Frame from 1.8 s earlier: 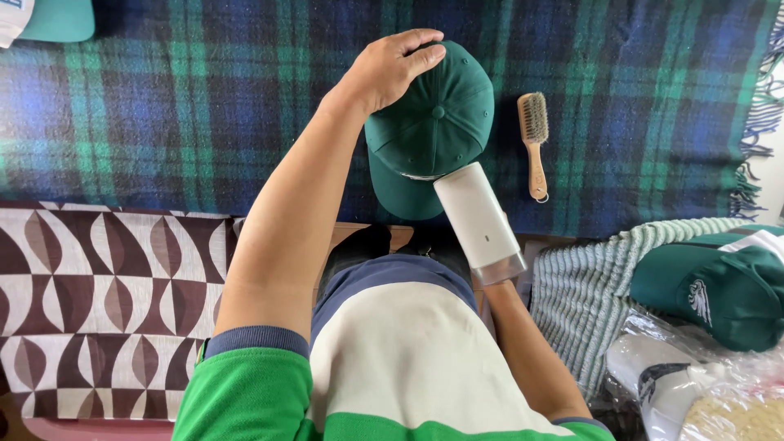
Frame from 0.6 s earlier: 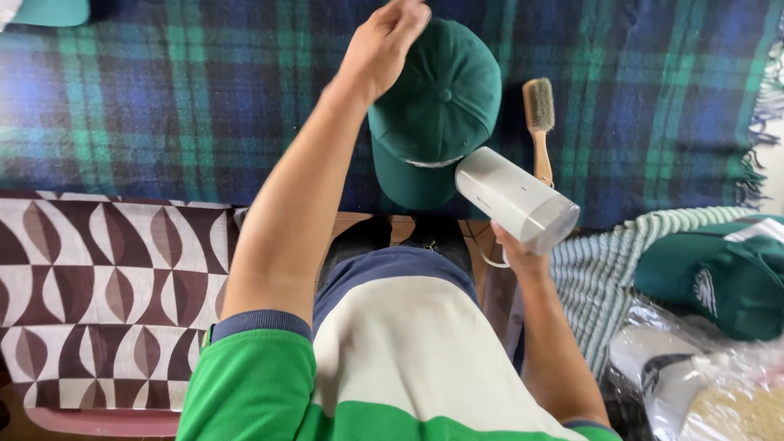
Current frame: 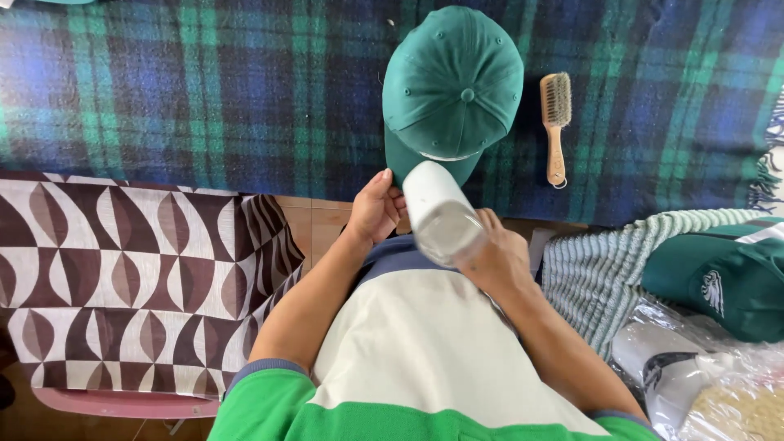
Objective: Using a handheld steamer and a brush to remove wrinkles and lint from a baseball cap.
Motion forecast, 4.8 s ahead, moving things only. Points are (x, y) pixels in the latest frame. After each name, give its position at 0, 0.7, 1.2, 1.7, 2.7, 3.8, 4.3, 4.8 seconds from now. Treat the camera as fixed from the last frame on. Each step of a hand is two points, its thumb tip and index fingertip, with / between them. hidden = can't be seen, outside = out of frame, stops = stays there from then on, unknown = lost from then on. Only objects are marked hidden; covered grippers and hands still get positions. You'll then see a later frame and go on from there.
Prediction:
white handheld steamer: (441, 213) (393, 203) (533, 186) (444, 216) (433, 219) (390, 201) (460, 215) (525, 211)
left hand: (388, 175)/(395, 178) (387, 171)/(403, 175) (393, 173)/(399, 178) (388, 173)/(398, 180) (388, 179)/(394, 183) (392, 173)/(399, 177) (441, 72)/(449, 40) (453, 16)/(462, 8)
right hand: (466, 256)/(468, 229) (414, 231)/(435, 207) (526, 216)/(531, 195) (464, 253)/(474, 224) (466, 236)/(464, 206) (430, 215)/(427, 204) (494, 208)/(495, 206) (504, 220)/(507, 209)

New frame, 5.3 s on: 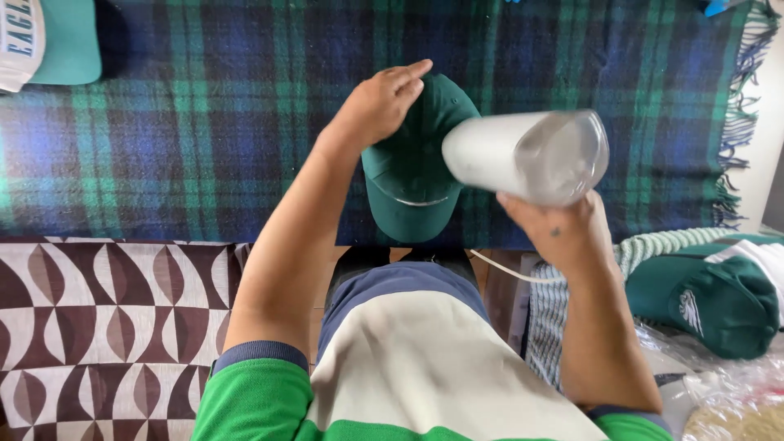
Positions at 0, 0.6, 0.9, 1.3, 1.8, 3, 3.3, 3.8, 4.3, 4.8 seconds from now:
dark green baseball cap: (416, 159) (416, 154) (421, 155) (419, 154) (418, 154) (418, 170) (409, 181) (418, 170) (420, 168) (424, 150)
white handheld steamer: (524, 156) (518, 125) (541, 64) (536, 181) (536, 110) (405, 87) (483, 89) (456, 89) (437, 84) (500, 1)
left hand: (419, 84)/(428, 68) (418, 71)/(430, 73) (419, 69)/(431, 74) (421, 71)/(428, 72) (400, 65)/(401, 67) (397, 140)/(366, 98) (427, 122)/(422, 85) (402, 129)/(394, 88) (392, 125)/(382, 86) (456, 29)/(451, 17)
right hand: (506, 204)/(527, 173) (511, 178)/(541, 166) (531, 105)/(536, 100) (520, 201)/(517, 210) (524, 134)/(530, 143) (432, 178)/(448, 152) (434, 183)/(451, 155) (440, 194)/(451, 156) stops

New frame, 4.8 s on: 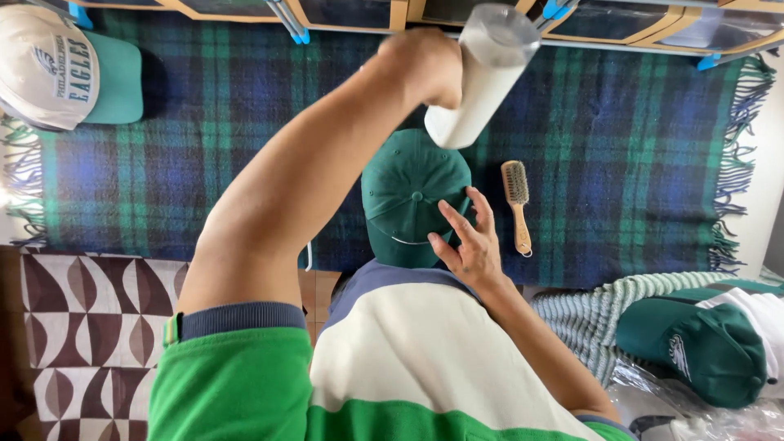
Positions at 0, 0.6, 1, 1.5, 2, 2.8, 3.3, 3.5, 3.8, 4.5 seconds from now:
white handheld steamer: (481, 76) (465, 133) (393, 156) (334, 109) (316, 219) (366, 162) (312, 197) (308, 227) (376, 227) (267, 170)
left hand: (442, 99)/(440, 86) (410, 163)/(408, 131) (361, 196)/(349, 162) (323, 147)/(317, 139) (322, 236)/(306, 226) (352, 207)/(332, 191) (325, 223)/(320, 215) (323, 239)/(316, 232) (365, 268)/(343, 231) (285, 185)/(286, 196)
right hand: (433, 236)/(443, 206) (460, 163)/(453, 152) (455, 145)/(444, 142) (428, 129)/(415, 131) (422, 148)/(416, 134) (424, 144)/(416, 131) (424, 144)/(417, 133) (424, 142)/(417, 132) (422, 143)/(417, 130) (475, 191)/(467, 182)

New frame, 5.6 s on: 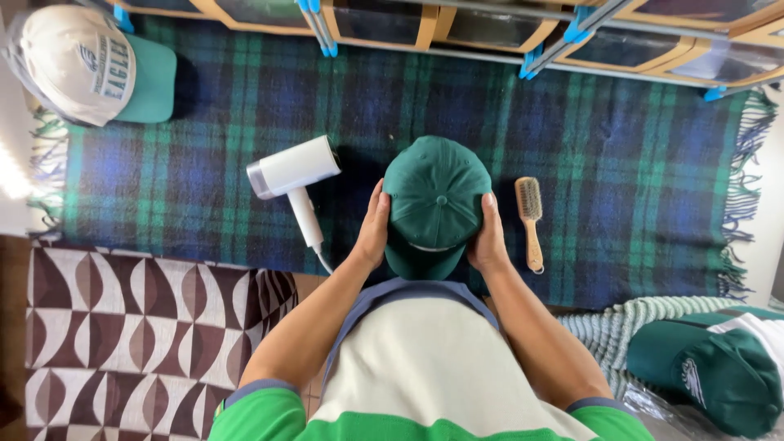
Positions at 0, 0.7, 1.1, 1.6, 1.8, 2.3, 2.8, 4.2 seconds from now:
dark green baseball cap: (435, 206) (447, 104) (453, 93) (428, 225) (422, 223) (423, 226) (421, 229) (406, 239)
left hand: (384, 194)/(381, 179) (395, 76)/(396, 81) (397, 74)/(398, 76) (377, 203)/(376, 193) (370, 206)/(371, 196) (420, 221)/(419, 190) (398, 206)/(409, 194) (395, 203)/(396, 200)
right hand: (487, 192)/(482, 175) (504, 69)/(490, 77) (521, 58)/(509, 61) (484, 202)/(478, 196) (481, 212)/(475, 199) (445, 220)/(442, 195) (456, 207)/(446, 192) (463, 215)/(449, 201)

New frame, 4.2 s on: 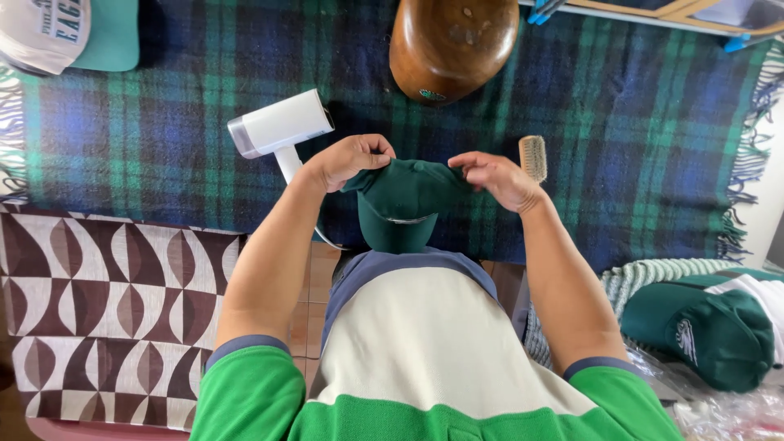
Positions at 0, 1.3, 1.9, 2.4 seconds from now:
dark green baseball cap: (404, 200) (422, 195) (429, 219) (428, 165)
left hand: (392, 161)/(393, 158) (400, 162)/(398, 151) (415, 206)/(417, 198) (375, 113)/(377, 120)
right hand: (466, 173)/(450, 158) (463, 170)/(455, 154) (438, 213)/(436, 200) (475, 121)/(475, 113)

